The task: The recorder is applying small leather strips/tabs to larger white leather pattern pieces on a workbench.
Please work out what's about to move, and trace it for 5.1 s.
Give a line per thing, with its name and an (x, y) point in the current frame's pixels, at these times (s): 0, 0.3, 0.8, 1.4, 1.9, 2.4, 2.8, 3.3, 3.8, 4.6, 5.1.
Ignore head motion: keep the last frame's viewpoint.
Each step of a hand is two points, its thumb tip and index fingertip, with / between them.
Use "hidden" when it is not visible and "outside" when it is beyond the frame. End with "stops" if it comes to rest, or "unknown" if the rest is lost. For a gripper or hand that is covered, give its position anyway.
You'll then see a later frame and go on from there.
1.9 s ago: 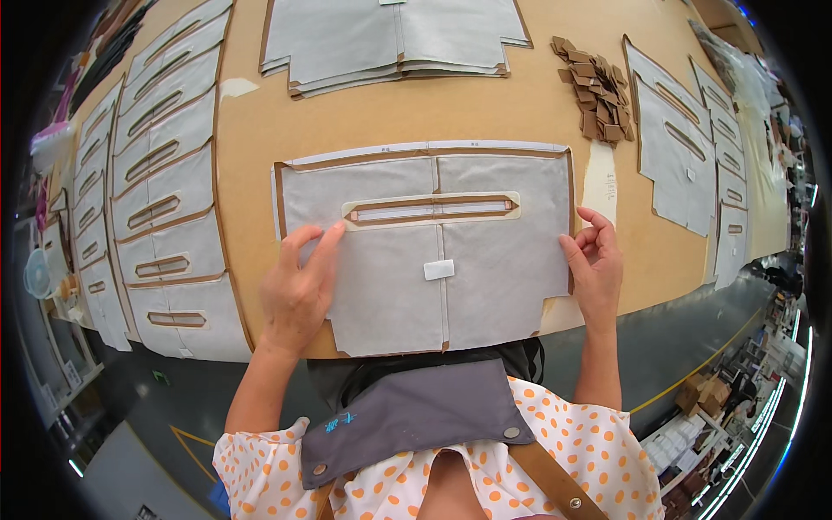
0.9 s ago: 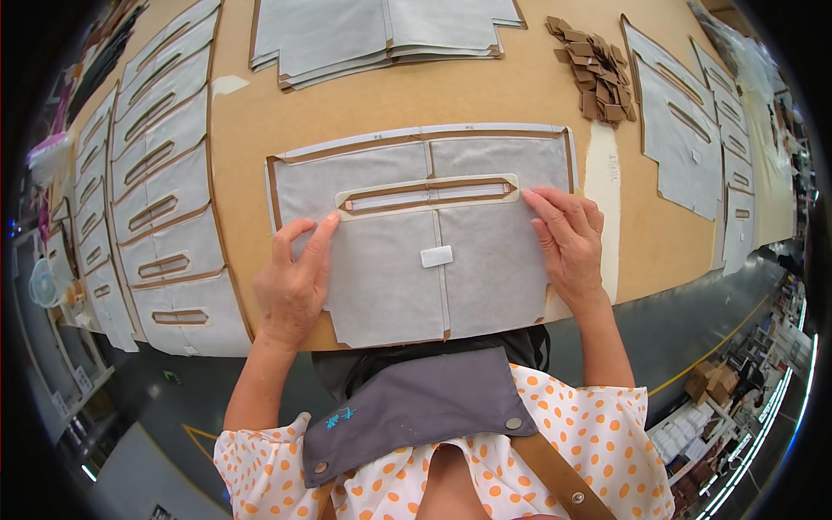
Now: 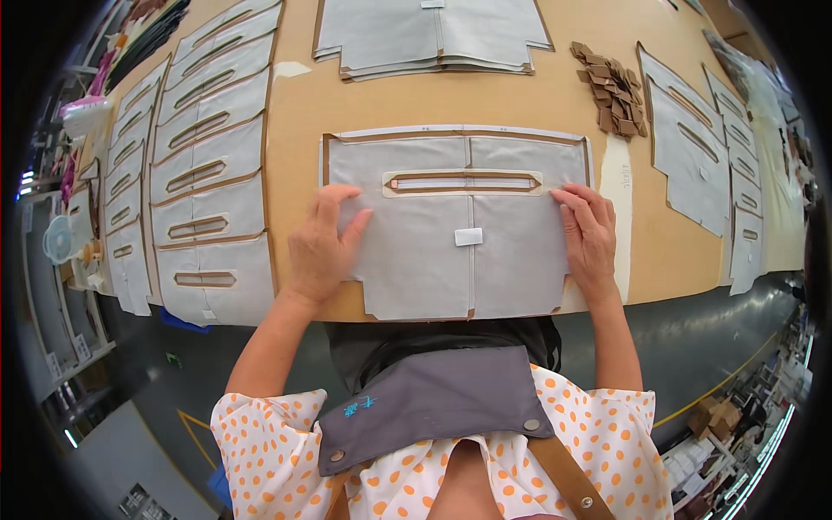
small brown leather tab: hidden hidden hidden hidden (552, 234) (542, 251) (583, 205) (547, 191) stops
left hand: (363, 214)/(357, 190) (418, 228)/(415, 203) (444, 223)/(431, 192) (456, 204)/(513, 210) (506, 245)/(521, 234) (531, 254)/(533, 243) (520, 244)/(535, 223) stops
right hand: (564, 207)/(558, 192) (557, 209)/(552, 190) (612, 188)/(605, 175) (490, 269)/(484, 253) (550, 241)/(552, 224) (546, 262)/(551, 225) (588, 201)/(586, 200) (560, 176)/(560, 183) (548, 174)/(554, 183) stops

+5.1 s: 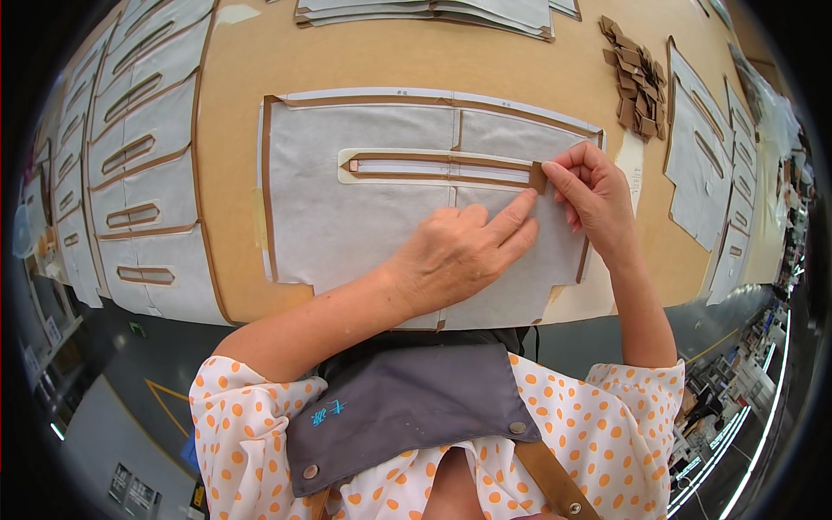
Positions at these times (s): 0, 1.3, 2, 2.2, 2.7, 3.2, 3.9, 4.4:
small brown leather tab: hidden hidden (455, 202) (445, 238) (444, 237) (390, 234) (345, 181) (350, 166)
left hand: (496, 244)/(520, 225) (540, 163)/(520, 138) (428, 96)/(515, 140) (399, 143)/(492, 168) (422, 249)/(431, 229) (367, 233)/(374, 227) (328, 183)/(324, 176) (341, 154)/(338, 157)
right hand: (551, 163)/(556, 176) (522, 228)/(534, 183) (532, 240)/(543, 205) (464, 248)/(462, 223) (458, 260)/(464, 262) (407, 247)/(409, 227) (404, 237)/(392, 199) (406, 238)/(391, 200)

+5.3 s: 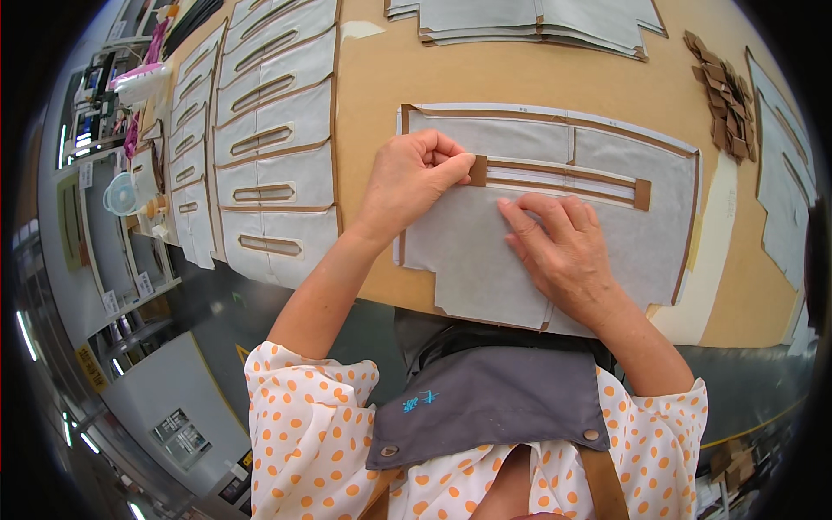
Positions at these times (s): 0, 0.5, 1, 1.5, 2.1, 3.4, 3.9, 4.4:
white and brown slotted leather panel: (564, 213) (564, 213) (564, 213) (564, 213) (564, 213) (564, 213) (564, 216) (597, 212)
small brown leather tab: (642, 195) (642, 195) (642, 195) (642, 195) (642, 195) (642, 195) (643, 200) (750, 371)
small brown leather tab: (478, 170) (481, 167) (484, 165) (484, 162) hidden (480, 167) (479, 165) (358, 190)
left hand: (469, 157)/(463, 161) (469, 156)/(463, 160) (471, 159)/(463, 160) (470, 156)/(459, 158) (494, 220)/(477, 156) (506, 215)/(478, 135) (496, 205)/(454, 129) (330, 177)/(319, 161)
right hand: (519, 242)/(510, 205) (521, 239)/(512, 204) (497, 245)/(490, 188) (492, 235)/(486, 181) (656, 225)/(668, 184) (672, 198)/(708, 157) (677, 189)/(676, 167) (769, 313)/(782, 308)

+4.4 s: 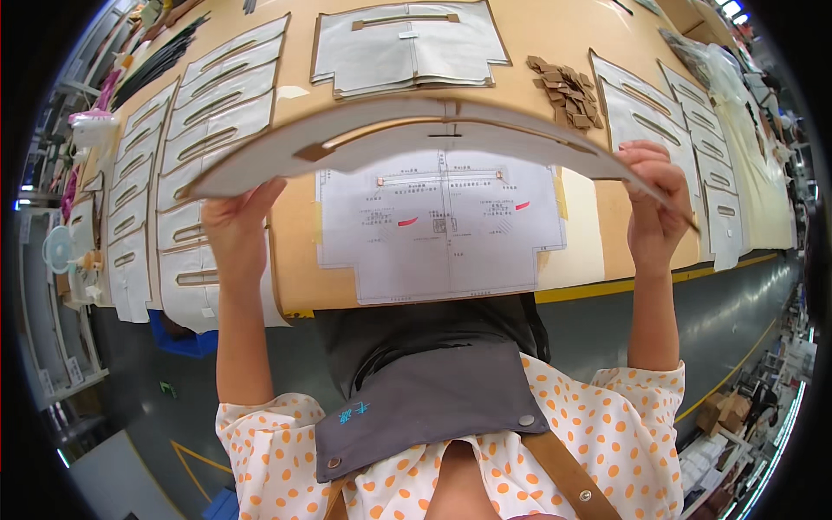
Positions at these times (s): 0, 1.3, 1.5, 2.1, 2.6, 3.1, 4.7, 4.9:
white and brown slotted leather panel: (445, 120) (453, 225) (455, 226) (440, 153) (411, 34) (420, 37) stops
white and brown slotted leather panel: (654, 140) (654, 140) (654, 140) (654, 140) (654, 140) (654, 140) (475, 214) (461, 211)
small brown leather tab: (581, 148) hidden hidden hidden (460, 16) (468, 15) stops
small brown leather tab: (312, 152) hidden hidden hidden (355, 16) outside hidden hidden
left hand: (277, 180)/(271, 165) (352, 282)/(381, 267) (350, 280)/(370, 267) (298, 175)/(302, 147) (317, 17)/(307, 19) (455, 28)/(457, 19) (358, 196)/(353, 175) (343, 198)/(332, 173)
right hand: (629, 177)/(636, 167) (561, 260)/(538, 241) (570, 253)/(553, 234) (587, 146)/(576, 135) (504, 1)/(510, 1) (627, 158)/(638, 157) (594, 206)/(592, 210) (571, 200)/(570, 205)

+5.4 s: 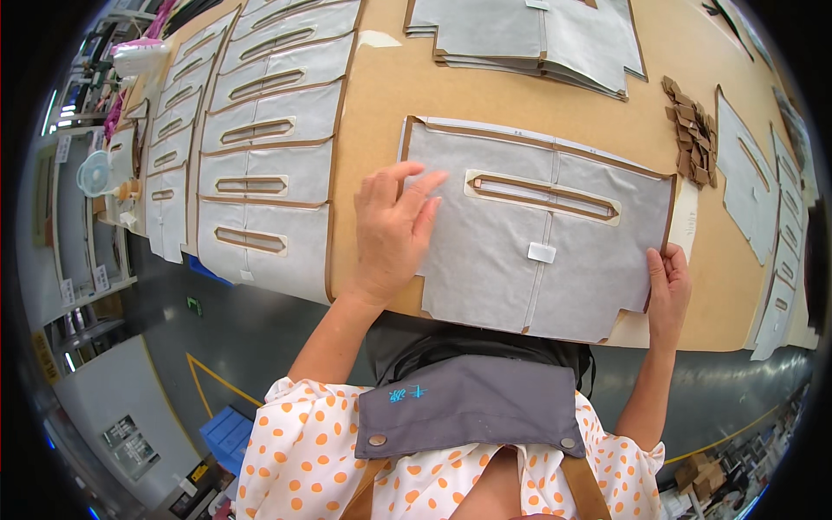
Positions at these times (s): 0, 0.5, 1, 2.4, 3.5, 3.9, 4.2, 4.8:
handful of brown leather tabs: hidden hidden hidden hidden (698, 171) (698, 158) (725, 191) (637, 246)
left hand: (429, 198)/(435, 172) (439, 209)/(463, 186) (433, 209)/(456, 188) (420, 209)/(451, 184) (427, 190)/(433, 143) (566, 207)/(589, 173) (686, 199)/(685, 180) (636, 191)/(666, 204)
right hand: (653, 249)/(650, 251) (653, 249)/(651, 248) (645, 248)/(662, 228) (621, 242)/(615, 216) (692, 182)/(705, 167) (696, 181)/(700, 162) (730, 197)/(725, 188) (665, 263)/(676, 239)

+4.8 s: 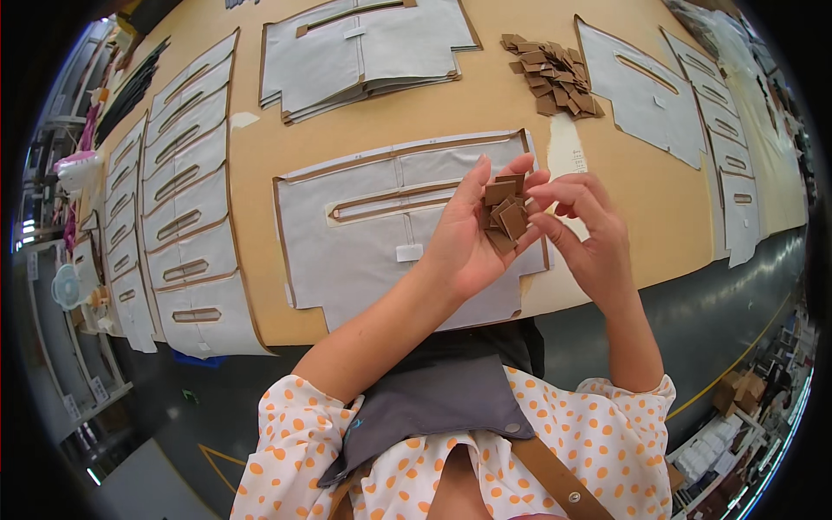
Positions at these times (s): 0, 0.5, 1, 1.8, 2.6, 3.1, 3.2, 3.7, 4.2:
handful of brown leather tabs: (506, 212) (477, 252) hidden hidden hidden hidden hidden hidden hidden
small brown leather tab: hidden hidden (517, 234) (504, 191) (485, 196) (487, 195) hidden hidden hidden
left hand: (482, 160)/(524, 157) (470, 204)/(499, 203) (495, 246)/(504, 240) (456, 252)/(478, 223) stops
right hand: (541, 215)/(542, 186) (505, 266)/(494, 258) (528, 243)/(532, 236) (517, 174)/(518, 178) (491, 179)/(500, 187) (493, 178)/(503, 186) unknown

